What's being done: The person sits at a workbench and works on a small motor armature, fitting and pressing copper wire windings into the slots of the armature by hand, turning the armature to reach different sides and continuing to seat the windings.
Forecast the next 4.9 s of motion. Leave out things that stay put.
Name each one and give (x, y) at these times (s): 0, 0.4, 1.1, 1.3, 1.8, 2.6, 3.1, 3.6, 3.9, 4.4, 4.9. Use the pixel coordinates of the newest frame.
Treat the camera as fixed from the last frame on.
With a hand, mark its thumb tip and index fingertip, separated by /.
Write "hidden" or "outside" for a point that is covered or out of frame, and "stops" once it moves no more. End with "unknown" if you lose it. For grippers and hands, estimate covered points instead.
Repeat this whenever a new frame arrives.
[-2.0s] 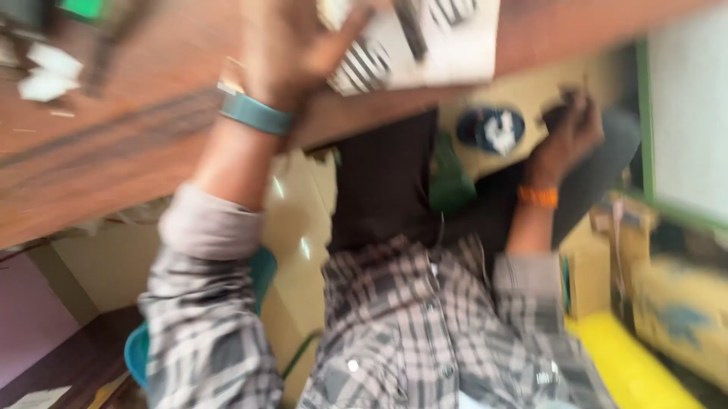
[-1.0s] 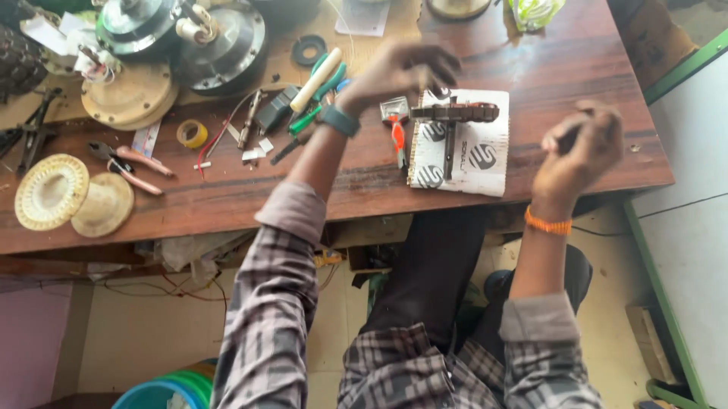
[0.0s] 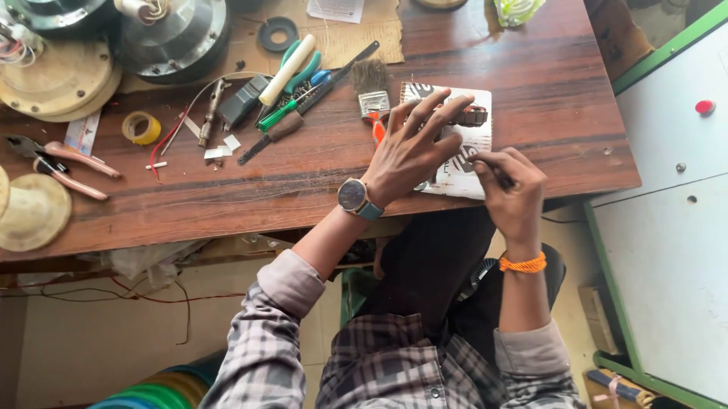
small dark handheld winding tool: (502, 177) (512, 151) (497, 100) (502, 96) (494, 89) (498, 143) (484, 170) (511, 124) (492, 99) (509, 98) (504, 150)
left hand: (451, 145)/(451, 141) (461, 134)/(439, 136) (449, 133)/(439, 135) (451, 132)/(442, 127) (447, 133)/(444, 98) (457, 138)/(450, 109) (457, 145)/(469, 133) (451, 134)/(436, 137) (458, 130)/(448, 126) (462, 139)/(453, 101) (459, 137)/(454, 108)
right hand: (472, 162)/(473, 154) (473, 141)/(478, 131) (456, 103)/(462, 92) (461, 100)/(467, 94) (458, 89)/(460, 87) (463, 132)/(469, 128) (452, 155)/(459, 155) (474, 110)/(480, 113) (456, 88)/(461, 88) (474, 90)/(479, 88) (469, 136)/(475, 135)

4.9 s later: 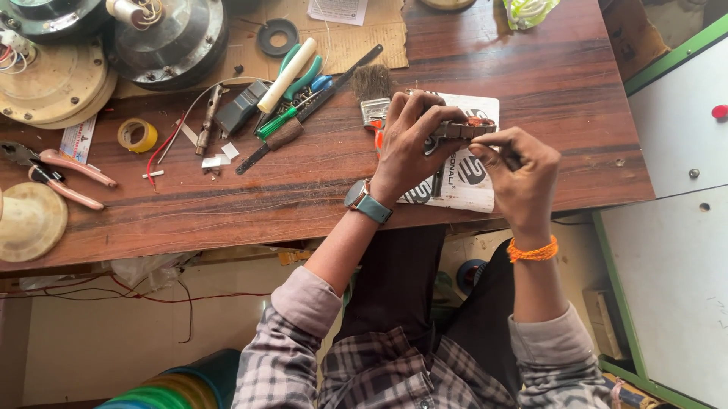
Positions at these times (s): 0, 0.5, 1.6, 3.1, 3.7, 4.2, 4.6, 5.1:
small dark handheld winding tool: (511, 158) (507, 201) (520, 103) (521, 139) (504, 88) (525, 146) (494, 178) (528, 166)
left hand: (465, 144)/(460, 115) (476, 148)/(470, 128) (474, 145)/(458, 80) (465, 135)/(465, 104) (472, 140)/(459, 85) (468, 145)/(466, 93) (473, 153)/(480, 113) (465, 135)/(467, 116)
right hand: (475, 143)/(481, 142) (476, 191)/(482, 186) (485, 90)/(487, 91) (487, 120)/(495, 121) (471, 86)/(477, 83) (490, 134)/(495, 132) (464, 164)/(468, 160) (494, 148)/(497, 149)

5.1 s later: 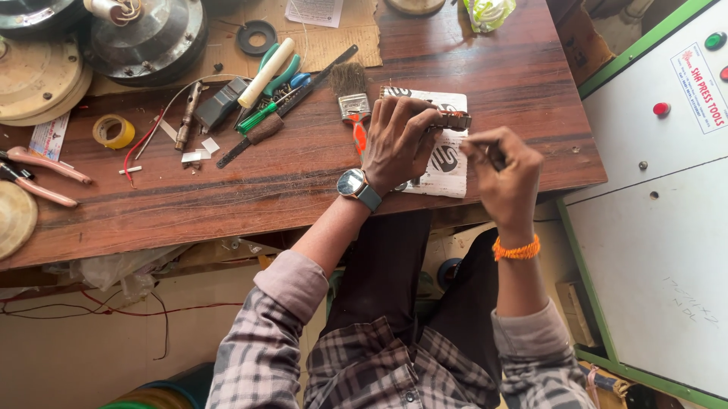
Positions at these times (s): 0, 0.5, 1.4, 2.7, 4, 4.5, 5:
small dark handheld winding tool: (496, 157) (492, 91) (495, 149) (490, 87) (475, 180) (493, 127) (484, 93)
left hand: (438, 131)/(438, 111) (443, 131)/(444, 86) (445, 139)/(445, 111) (443, 131)/(436, 99) (459, 146)/(460, 116) (442, 132)/(443, 110) (448, 135)/(450, 94)
right hand: (465, 141)/(468, 143) (460, 84)/(464, 84) (463, 137)/(466, 135) (460, 79)/(465, 80) (446, 170)/(448, 166) (461, 114)/(466, 117) (458, 93)/(460, 90)

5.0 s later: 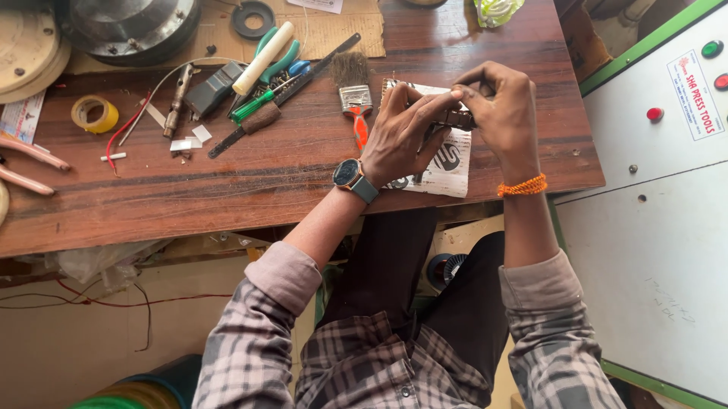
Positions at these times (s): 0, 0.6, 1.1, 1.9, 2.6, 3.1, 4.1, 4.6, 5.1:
small dark handheld winding tool: (486, 90) (485, 147) (475, 186) (497, 93) (508, 147) (484, 182) (517, 125) (482, 170) (484, 183)
left hand: (448, 131)/(454, 90) (441, 134)/(447, 104) (451, 135)/(451, 113) (452, 129)/(461, 94) (445, 136)/(449, 86) (453, 135)/(449, 115) (455, 134)/(458, 104) (459, 152)/(462, 114) (440, 127)/(437, 116)
right hand: (460, 88)/(462, 85) (455, 134)/(460, 134) (449, 170)/(452, 169) (464, 82)/(467, 82) (475, 137)/(481, 137) (454, 169)/(455, 166) (482, 118)/(487, 114) (451, 155)/(456, 155) (456, 168)/(458, 168)

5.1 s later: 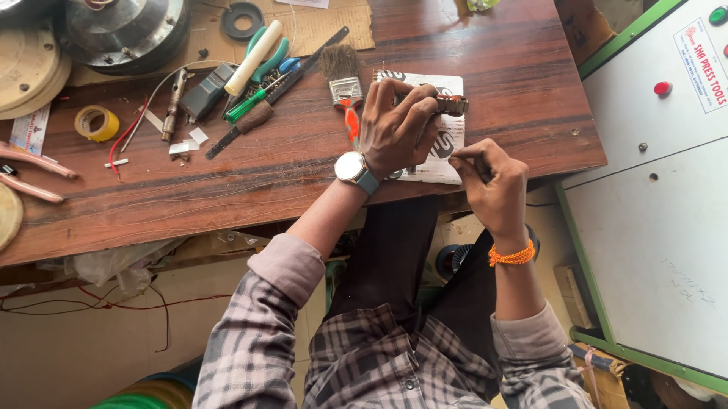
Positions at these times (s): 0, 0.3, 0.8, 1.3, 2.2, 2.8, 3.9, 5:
copper-wound motor armature with shaft: (435, 105) (436, 107) (433, 105) (433, 105) (435, 109) (435, 104) (460, 97) (427, 107)
small dark handheld winding tool: (482, 169) (475, 171) (495, 120) (475, 72) (478, 150) (490, 137) hidden (458, 174)
left hand: (435, 115)/(431, 104) (455, 132)/(457, 100) (435, 115)/(441, 93) (441, 119)/(445, 77) (452, 130)/(454, 99) (436, 115)/(436, 105) (472, 111)/(471, 67) (441, 135)/(435, 97)
right hand: (453, 156)/(455, 156) (449, 160)/(451, 160) (464, 106)/(470, 112) (448, 67)/(451, 68) (449, 134)/(451, 135) (459, 123)/(463, 124) unknown

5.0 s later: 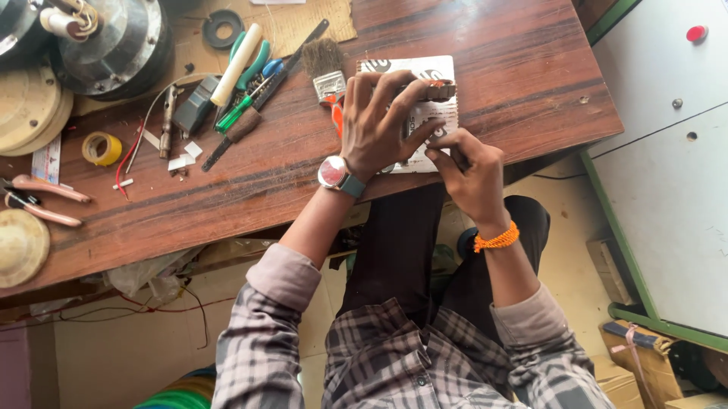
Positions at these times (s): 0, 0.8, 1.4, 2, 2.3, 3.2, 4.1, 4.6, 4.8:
small dark handheld winding tool: (460, 158) (477, 49) (509, 88) (482, 121) (464, 140) (478, 115) (510, 80) (475, 129) (473, 134)
left hand: (438, 119)/(425, 81) (425, 102)/(418, 62) (433, 106)/(437, 76) (428, 113)/(424, 77) (425, 106)/(416, 77) (423, 100)/(415, 85) (450, 108)/(451, 72) (441, 110)/(442, 77) (443, 111)/(443, 77)
right hand: (430, 146)/(434, 145) (443, 39)/(449, 43) (470, 86)/(473, 83) (447, 110)/(457, 110) (436, 128)/(441, 128) (441, 106)/(447, 107) (472, 79)/(473, 74) (446, 115)/(450, 115) (443, 122)/(447, 122)

